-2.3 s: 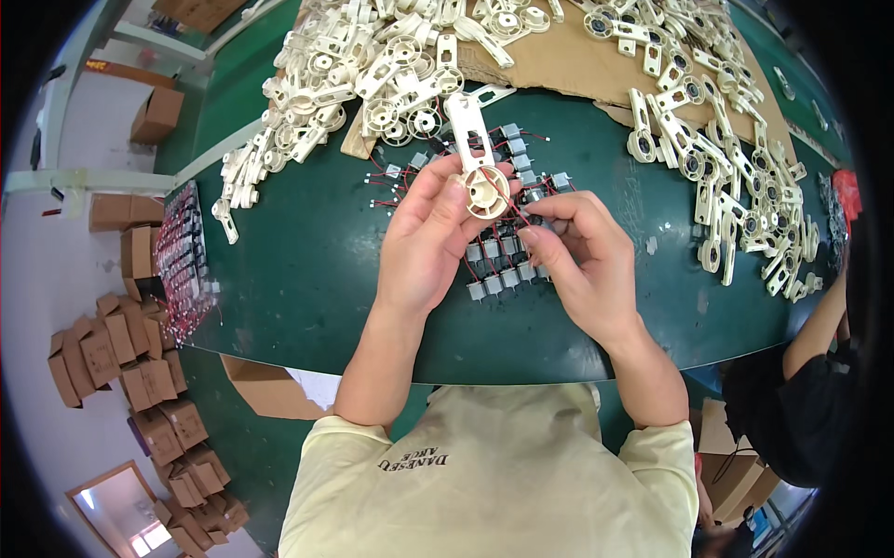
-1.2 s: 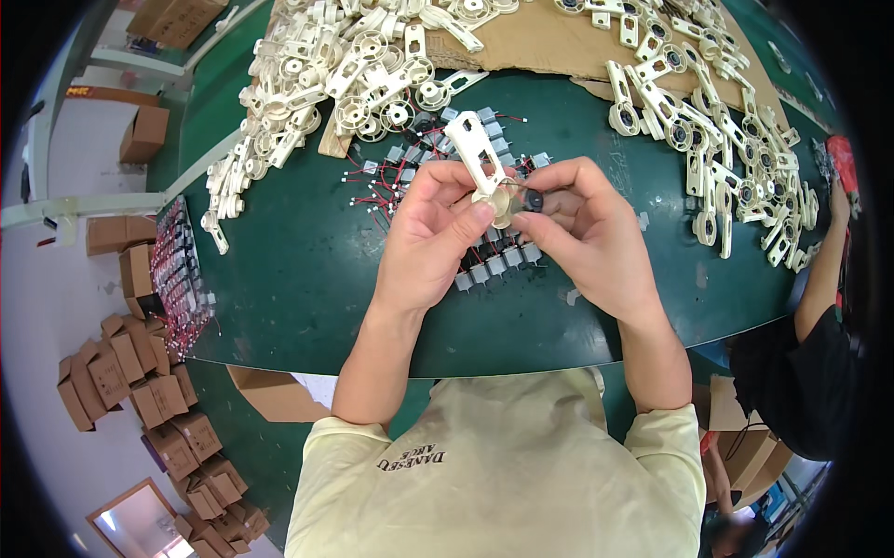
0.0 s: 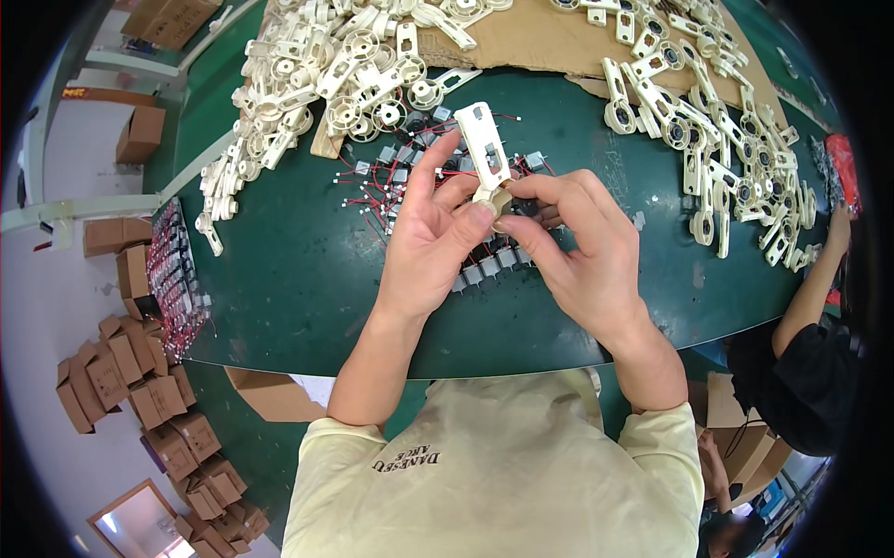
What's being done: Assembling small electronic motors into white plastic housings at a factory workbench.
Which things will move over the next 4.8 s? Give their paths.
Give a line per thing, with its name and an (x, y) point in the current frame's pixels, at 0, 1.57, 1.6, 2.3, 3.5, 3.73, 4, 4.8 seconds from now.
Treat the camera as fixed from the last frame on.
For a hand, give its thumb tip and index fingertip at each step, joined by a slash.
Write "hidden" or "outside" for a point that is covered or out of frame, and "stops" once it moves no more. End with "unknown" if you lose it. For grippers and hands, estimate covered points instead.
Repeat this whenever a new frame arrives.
white plastic housing: (486, 159) (463, 168) (465, 167) (475, 167) (500, 161) (510, 175) (542, 139) hidden
small motor with red and black wires: (522, 206) (490, 199) (490, 199) (492, 203) (511, 198) (510, 212) (551, 175) hidden
left hand: (484, 204)/(453, 138) (484, 203)/(487, 163) (482, 203)/(486, 162) (491, 205)/(500, 172) (499, 219)/(486, 178) (519, 229)/(494, 189) (532, 228)/(515, 171) (374, 138)/(347, 105)
right hand: (509, 224)/(518, 182) (522, 212)/(522, 176) (522, 212)/(523, 176) (515, 214)/(511, 179) (514, 205)/(510, 173) (508, 210)/(509, 185) (552, 177)/(553, 156) (566, 167)/(568, 174)

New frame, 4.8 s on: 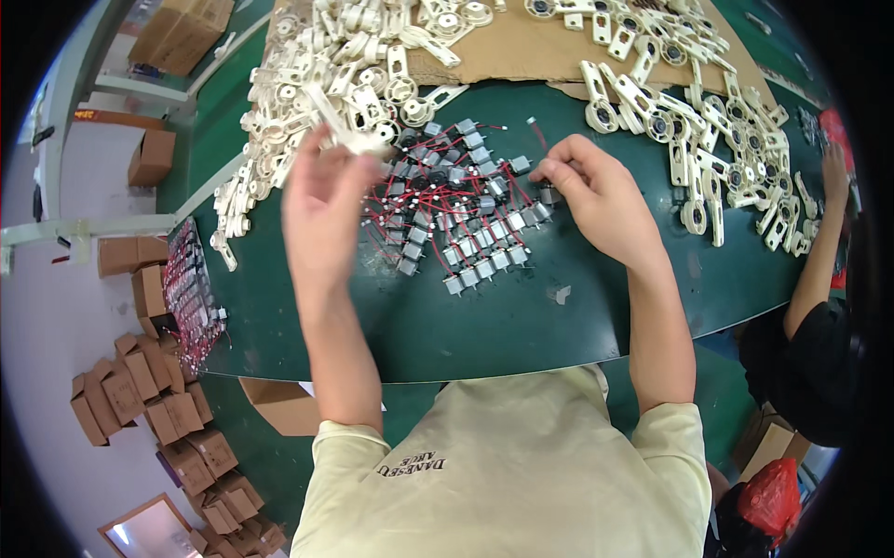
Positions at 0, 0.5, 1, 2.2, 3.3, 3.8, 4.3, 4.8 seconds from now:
white plastic housing: (342, 123) (438, 163) (462, 168) (480, 184) (457, 174) (457, 185) (485, 170) (500, 176)
small motor with red and black wires: (549, 195) (539, 224) (536, 231) (514, 206) (479, 205) (470, 218) (497, 205) (504, 212)
left hand: (365, 156)/(341, 127) (449, 198)/(441, 168) (435, 196)/(450, 165) (478, 223)/(475, 179) (477, 215)/(473, 182) (470, 215)/(479, 189) (484, 223)/(482, 180) (501, 232)/(489, 187)
right hand: (548, 169)/(551, 176) (493, 212)/(495, 207) (494, 216)/(503, 209) (505, 217)/(502, 188) (501, 220)/(491, 198) (497, 223)/(489, 196) (501, 199)/(495, 178) (504, 193)/(495, 181)

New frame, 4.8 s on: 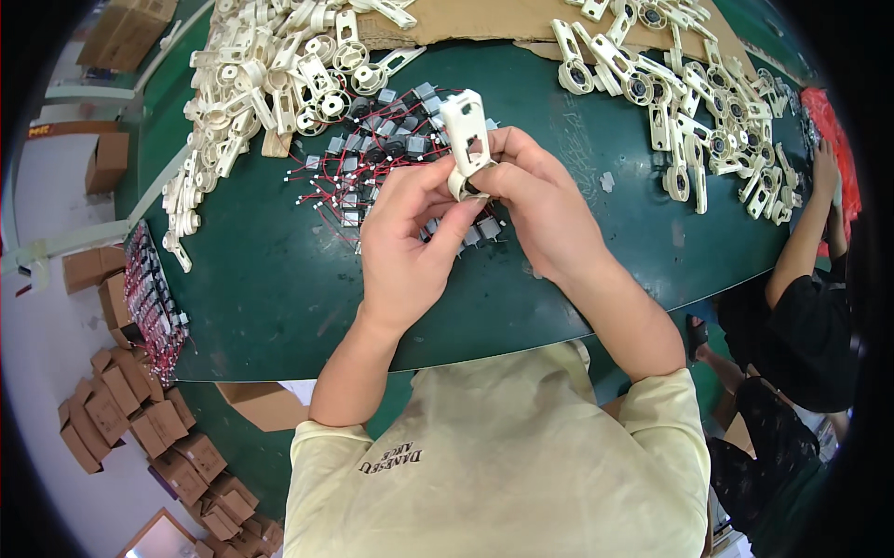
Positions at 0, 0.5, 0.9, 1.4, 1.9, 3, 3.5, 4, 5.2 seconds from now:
white plastic housing: (469, 144) (456, 147) (580, 65) (567, 59) hidden hidden hidden hidden hidden
small motor with red and black wires: (475, 183) (462, 188) (585, 83) (572, 75) hidden hidden hidden hidden hidden
white plastic housing: hidden hidden hidden hidden (336, 120) (416, 140) (409, 135) (447, 160) (441, 205)
small motor with red and black wires: hidden hidden hidden hidden (507, 198) (506, 195) (465, 183) (434, 246) (379, 327)
left hand: (472, 205)/(458, 155) (470, 202)/(442, 173) (390, 149)/(366, 111) (349, 101)/(321, 92) (317, 157)/(322, 119) (385, 175)/(392, 134) (397, 175)/(382, 137) (405, 279)/(357, 187) (378, 338)/(374, 308)
right hand: (476, 162)/(464, 149) (461, 189)/(459, 165) (589, 92)/(599, 68) (511, 172)/(514, 155) (485, 153)/(470, 146) (461, 186)/(481, 177) (458, 190)/(456, 168) (428, 267)/(429, 232) (399, 329)/(388, 300)

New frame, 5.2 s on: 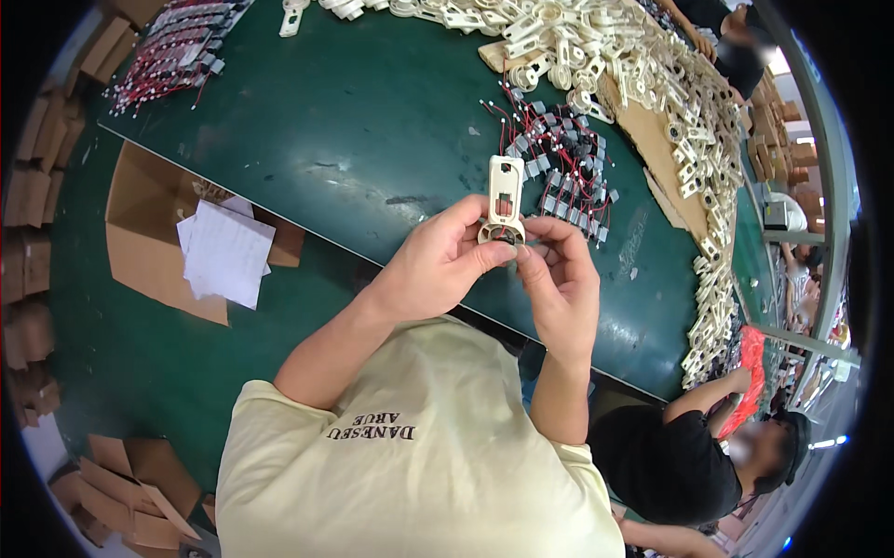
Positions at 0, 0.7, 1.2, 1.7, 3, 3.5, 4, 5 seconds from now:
white plastic housing: (504, 204) (507, 214) (692, 262) (692, 262) (692, 262) (692, 262) hidden hidden
small motor with red and black wires: (503, 237) (528, 235) hidden hidden hidden hidden hidden hidden
white plastic housing: (292, 15) (292, 15) (292, 15) (292, 15) (300, 23) (289, 27) (301, 19) outside
small motor with red and black wires: hidden hidden hidden hidden (471, 209) (502, 207) (399, 97) (418, 44)
left hand: (505, 244)/(518, 221) (533, 242)/(540, 220) (312, 286)/(316, 296) (354, 279)/(357, 290) (287, 20)/(312, 6) (271, 37)/(278, 30) outside/(274, 38) (369, 3)/outside
right hand: (521, 251)/(529, 225) (546, 248)/(552, 226) (662, 281)/(663, 273) (560, 165)/(587, 143) (467, 224)/(476, 200) (484, 212)/(484, 178) (374, 98)/(393, 82) (402, 17)/(405, 28)

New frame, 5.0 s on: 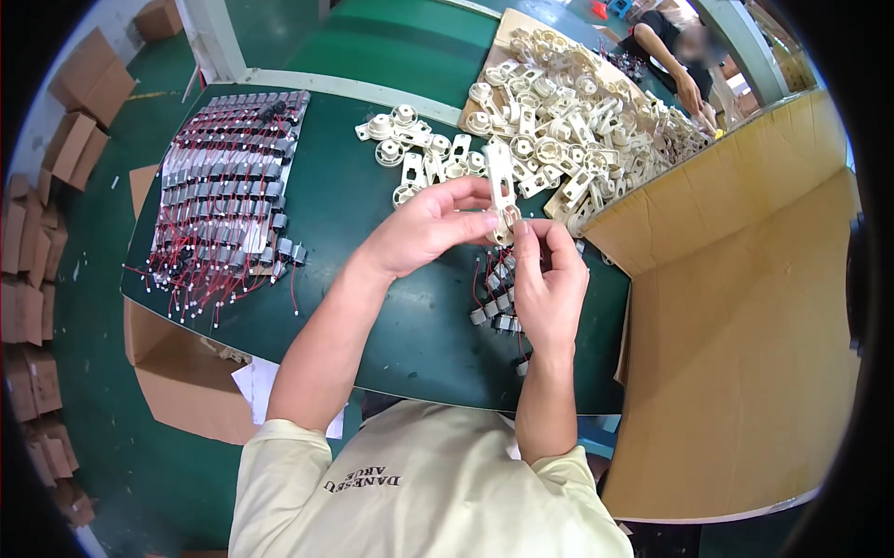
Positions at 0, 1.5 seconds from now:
white plastic housing: (501, 193) (524, 212)
left hand: (492, 215)/(509, 196) (514, 237)/(514, 214)
right hand: (521, 229)/(521, 236) (511, 256)/(532, 240)

